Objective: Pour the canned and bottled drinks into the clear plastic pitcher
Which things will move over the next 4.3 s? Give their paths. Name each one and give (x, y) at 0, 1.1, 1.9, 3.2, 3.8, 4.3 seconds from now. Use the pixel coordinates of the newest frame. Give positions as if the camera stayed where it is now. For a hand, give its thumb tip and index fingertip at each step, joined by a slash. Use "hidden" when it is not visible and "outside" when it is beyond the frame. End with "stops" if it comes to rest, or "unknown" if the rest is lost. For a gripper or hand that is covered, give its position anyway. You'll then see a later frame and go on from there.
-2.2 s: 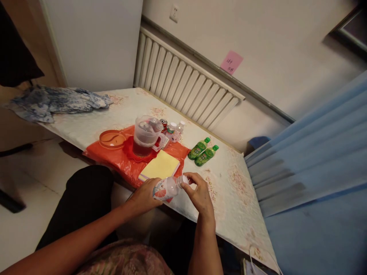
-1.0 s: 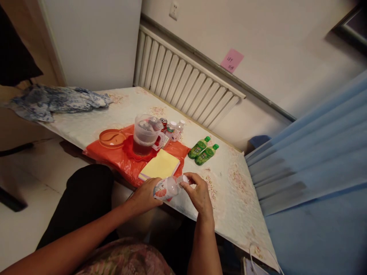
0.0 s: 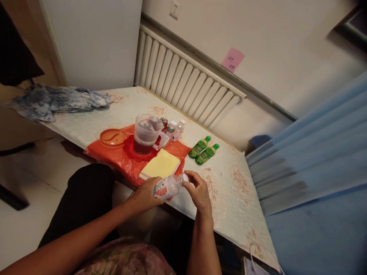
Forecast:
clear bottle with pink fruit label: (169, 187) (170, 186) (182, 186) (214, 166) (213, 163) (213, 163)
white cap of pink-label bottle: (185, 178) (185, 176) (193, 176) (224, 160) (221, 156) (221, 156)
left hand: (159, 199)/(163, 187) (163, 198)/(165, 185) (175, 201)/(179, 182) (166, 169)/(167, 164) stops
right hand: (183, 181)/(183, 173) (184, 179)/(188, 168) (177, 195)/(182, 182) (212, 166)/(217, 165) (210, 165)/(214, 164) (205, 167)/(209, 168)

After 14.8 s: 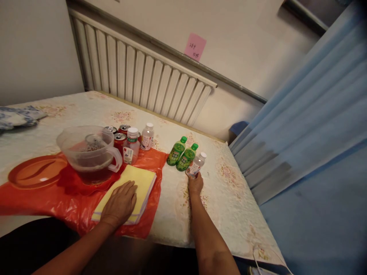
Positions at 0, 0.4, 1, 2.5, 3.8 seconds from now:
clear bottle with pink fruit label: (196, 165) (196, 165) (196, 165) (188, 165) (188, 165)
left hand: (135, 194)/(137, 187) (135, 194)/(138, 187) (134, 194)/(138, 187) (140, 188)/(146, 183) unknown
right hand: (190, 174)/(194, 172) (190, 174)/(193, 172) (190, 174)/(194, 172) (171, 189)/(171, 184) (149, 136)/(147, 130)

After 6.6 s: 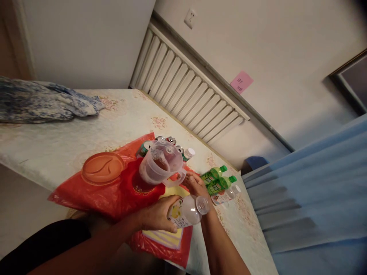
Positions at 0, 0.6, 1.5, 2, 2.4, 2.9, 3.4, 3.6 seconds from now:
clear bottle with yellow fruit label: (187, 212) (184, 214) (177, 178) (170, 173) stops
clear plastic pitcher: (159, 166) (161, 164) (225, 181) (217, 192) (214, 189) stops
left hand: (174, 233)/(183, 203) (169, 241)/(179, 210) (168, 198)/(174, 175) (163, 188)/(166, 172) stops
right hand: (189, 176)/(183, 174) (188, 164)/(187, 179) (262, 173)/(267, 194) (252, 174)/(257, 194) (242, 168)/(250, 185) (237, 164)/(247, 180) (235, 161)/(245, 176) (234, 160)/(245, 175)

